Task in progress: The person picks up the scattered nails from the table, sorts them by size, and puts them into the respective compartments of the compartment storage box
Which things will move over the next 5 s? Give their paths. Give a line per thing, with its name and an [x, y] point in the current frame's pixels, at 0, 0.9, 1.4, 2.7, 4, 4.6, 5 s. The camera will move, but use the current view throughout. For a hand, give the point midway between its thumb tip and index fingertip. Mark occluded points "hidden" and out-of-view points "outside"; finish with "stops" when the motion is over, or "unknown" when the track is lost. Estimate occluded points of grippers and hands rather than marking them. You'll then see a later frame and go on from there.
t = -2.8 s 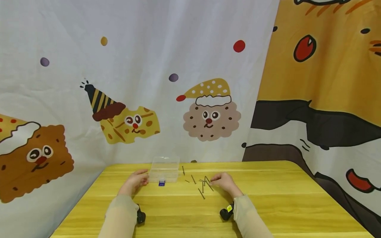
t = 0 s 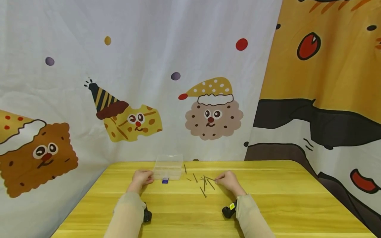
long dark nail: [210, 178] [210, 178] [210, 177] [204, 161] [176, 168] [173, 171] [174, 171]
right hand: [216, 182] [216, 182] [217, 180] [210, 161] [182, 167] [178, 170] [184, 167]

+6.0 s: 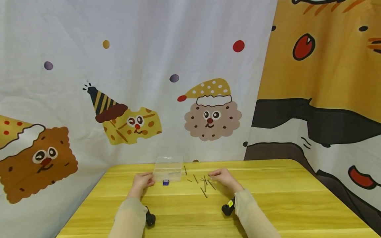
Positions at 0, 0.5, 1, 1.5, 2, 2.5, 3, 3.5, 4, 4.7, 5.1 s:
long dark nail: [205, 180] [205, 180] [205, 180] [205, 178] [204, 179] [204, 177] [205, 167] [203, 158] [198, 157] [185, 163] [178, 168]
right hand: [211, 177] [208, 183] [207, 184] [207, 183] [208, 183] [210, 180] [212, 169] [210, 159] [204, 157] [190, 162] [183, 167]

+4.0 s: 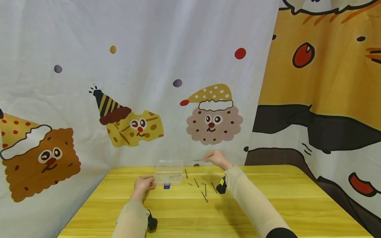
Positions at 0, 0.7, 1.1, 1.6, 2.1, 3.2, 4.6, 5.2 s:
long dark nail: [199, 160] [186, 166] [179, 171] [177, 174] [176, 176] [176, 176] hidden hidden
long dark nail: [214, 188] [214, 188] [214, 188] [214, 188] [214, 188] [214, 188] [214, 186] [215, 175]
right hand: [205, 161] [191, 165] [184, 170] [182, 174] [187, 168] [209, 177] [218, 185] [220, 176]

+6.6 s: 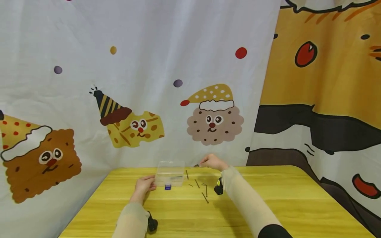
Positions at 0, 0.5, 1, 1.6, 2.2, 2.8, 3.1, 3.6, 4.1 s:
long dark nail: [195, 166] [186, 169] [180, 172] [176, 176] [176, 178] hidden hidden hidden hidden
right hand: [200, 166] [191, 168] [185, 171] [181, 175] [191, 169] [189, 171] [188, 172] [191, 174] [199, 176]

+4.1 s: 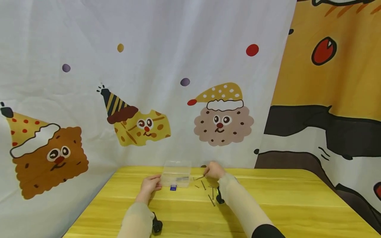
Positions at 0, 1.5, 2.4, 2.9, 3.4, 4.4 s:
long dark nail: [199, 178] [203, 165] [201, 159] [192, 163] [186, 169] [182, 176]
right hand: [205, 177] [211, 169] [207, 161] [198, 163] [194, 171] [187, 178]

